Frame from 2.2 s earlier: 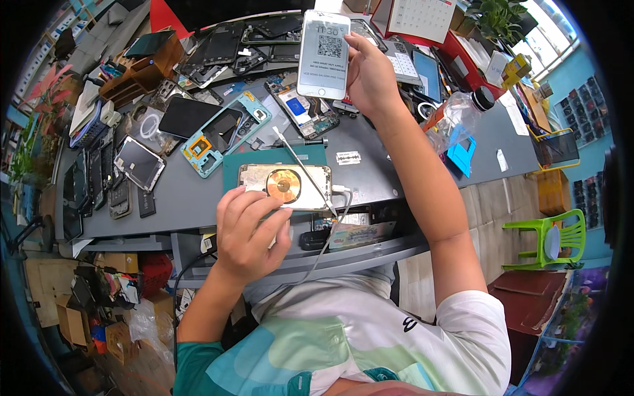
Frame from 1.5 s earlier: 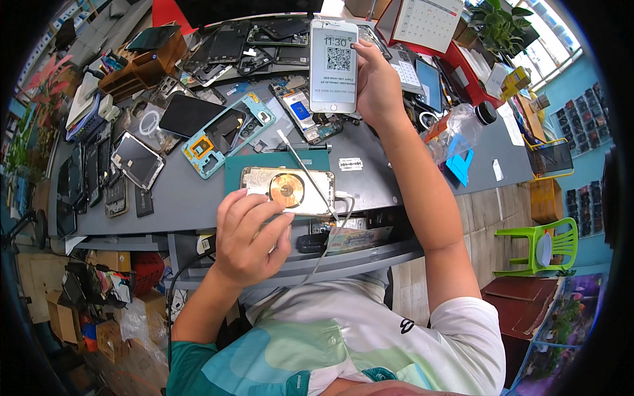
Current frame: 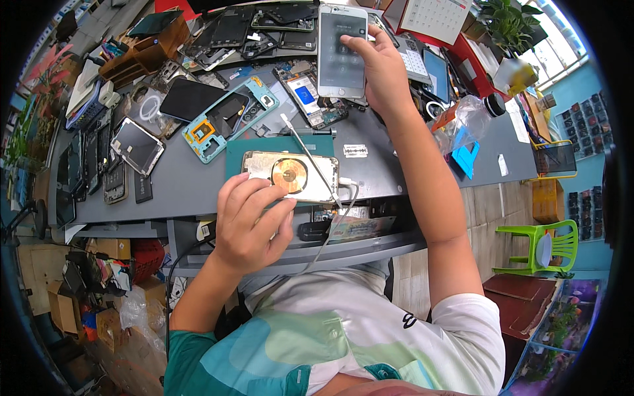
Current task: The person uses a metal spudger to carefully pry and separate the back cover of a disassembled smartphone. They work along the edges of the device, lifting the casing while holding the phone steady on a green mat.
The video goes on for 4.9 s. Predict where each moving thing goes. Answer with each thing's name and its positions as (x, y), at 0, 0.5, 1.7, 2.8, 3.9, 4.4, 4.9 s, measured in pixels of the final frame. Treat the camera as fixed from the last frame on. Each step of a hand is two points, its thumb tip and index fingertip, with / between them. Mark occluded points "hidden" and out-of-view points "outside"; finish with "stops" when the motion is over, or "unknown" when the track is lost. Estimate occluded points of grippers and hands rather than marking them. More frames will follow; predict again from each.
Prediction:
white smartphone: (343, 51) (343, 68) (347, 83) (344, 64) (334, 65) stops
right hand: (345, 39)/(347, 24) (349, 37)/(349, 22) (351, 39)/(347, 23) (339, 52)/(340, 31) (342, 51)/(337, 28) (343, 52)/(337, 27) (339, 62)/(334, 30)

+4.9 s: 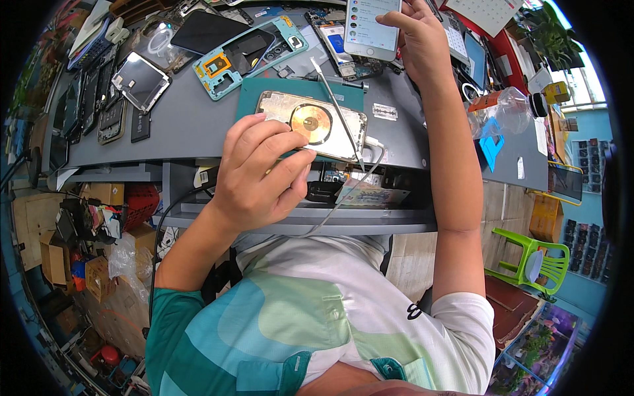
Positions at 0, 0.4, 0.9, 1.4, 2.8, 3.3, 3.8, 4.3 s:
right hand: (381, 19)/outside (382, 15)/outside (383, 14)/outside (381, 14)/outside (378, 33)/outside (378, 22)/outside (384, 14)/outside (383, 14)/outside

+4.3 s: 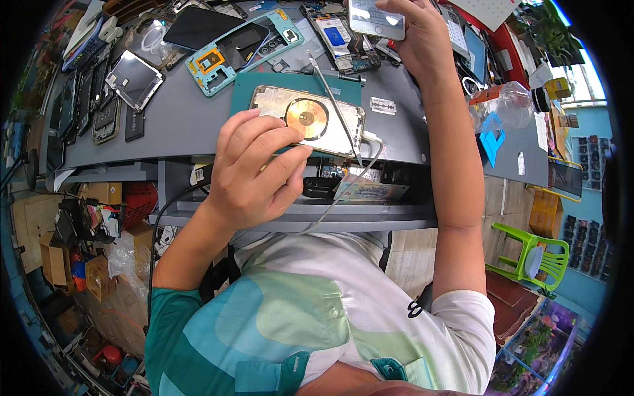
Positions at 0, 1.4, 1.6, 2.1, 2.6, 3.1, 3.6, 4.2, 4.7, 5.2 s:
white smartphone: (376, 14) (367, 15) (378, 17) (364, 14) (372, 16) (365, 15) stops
right hand: (381, 6)/outside (384, 4)/outside (378, 5)/outside (381, 14)/outside (375, 6)/outside (388, 4)/outside (385, 4)/outside (390, 0)/outside (394, 3)/outside outside

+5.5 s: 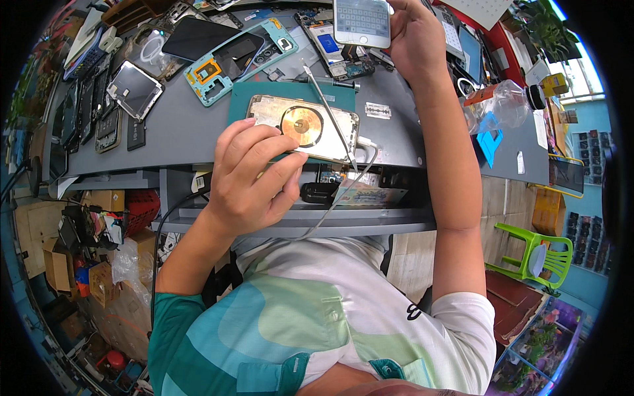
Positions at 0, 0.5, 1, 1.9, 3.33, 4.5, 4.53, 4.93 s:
white smartphone: (362, 18) (362, 20) (362, 22) (367, 38) (363, 30) stops
left hand: (288, 171)/(299, 157) (287, 170)/(298, 157) (286, 170)/(299, 157) (284, 168)/(300, 156) (284, 169)/(300, 157) (305, 182)/(324, 173) (303, 179)/(323, 171) (291, 172)/(304, 158)

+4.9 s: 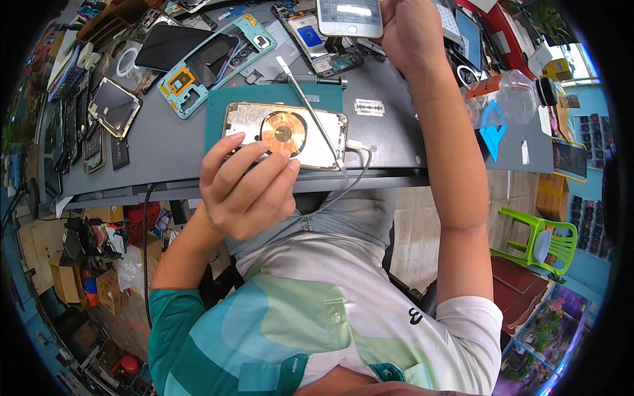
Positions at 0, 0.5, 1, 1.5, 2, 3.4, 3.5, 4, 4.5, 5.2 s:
white smartphone: (350, 14) (353, 14) (353, 13) (354, 9) (356, 12) (354, 8) (349, 1) outside (340, 8) (347, 12)
right hand: outside outside outside outside outside outside outside (367, 5)/outside (364, 4)/outside outside

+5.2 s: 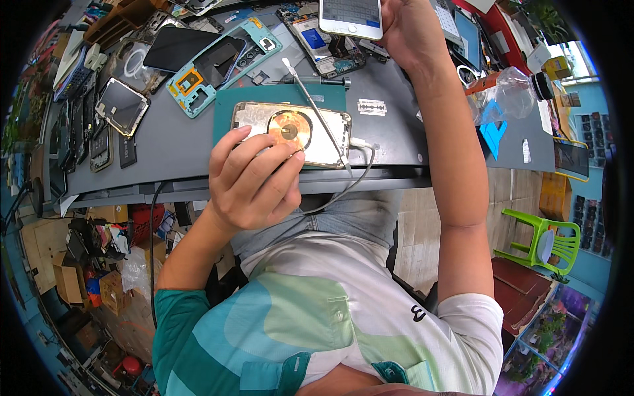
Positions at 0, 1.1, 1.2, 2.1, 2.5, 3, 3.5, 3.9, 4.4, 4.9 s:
white smartphone: (350, 15) (363, 22) (364, 22) (364, 21) (350, 18) (356, 18) (350, 16) (343, 14) (345, 14) (349, 11)
left hand: (283, 171)/(299, 156) (286, 170)/(298, 154) (286, 170)/(298, 154) (285, 171)/(296, 157) (292, 175)/(314, 155) stops
right hand: outside outside outside outside outside (351, 8)/outside (355, 6)/outside (356, 10)/outside (358, 11)/outside (364, 4)/outside

